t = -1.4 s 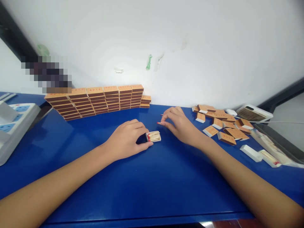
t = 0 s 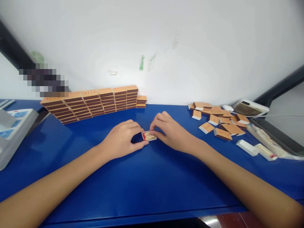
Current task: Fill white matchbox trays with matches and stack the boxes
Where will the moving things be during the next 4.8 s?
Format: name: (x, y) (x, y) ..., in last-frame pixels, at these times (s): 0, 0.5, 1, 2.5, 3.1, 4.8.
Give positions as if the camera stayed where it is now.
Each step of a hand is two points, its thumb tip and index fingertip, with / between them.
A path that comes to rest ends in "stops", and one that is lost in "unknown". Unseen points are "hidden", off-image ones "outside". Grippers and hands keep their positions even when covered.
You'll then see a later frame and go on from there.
right hand: (151, 130)/(153, 132) (154, 131)/(154, 133) (154, 130)/(153, 133) (149, 139)/(146, 140) (158, 134)/(149, 137) (285, 127)/(281, 131)

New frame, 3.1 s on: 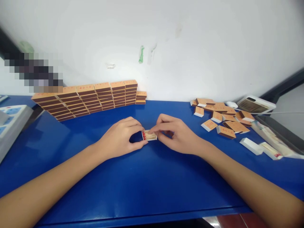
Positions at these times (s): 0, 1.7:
left hand: (147, 141)/(147, 134) (146, 137)/(143, 129)
right hand: (158, 132)/(149, 135) (294, 125)/(289, 129)

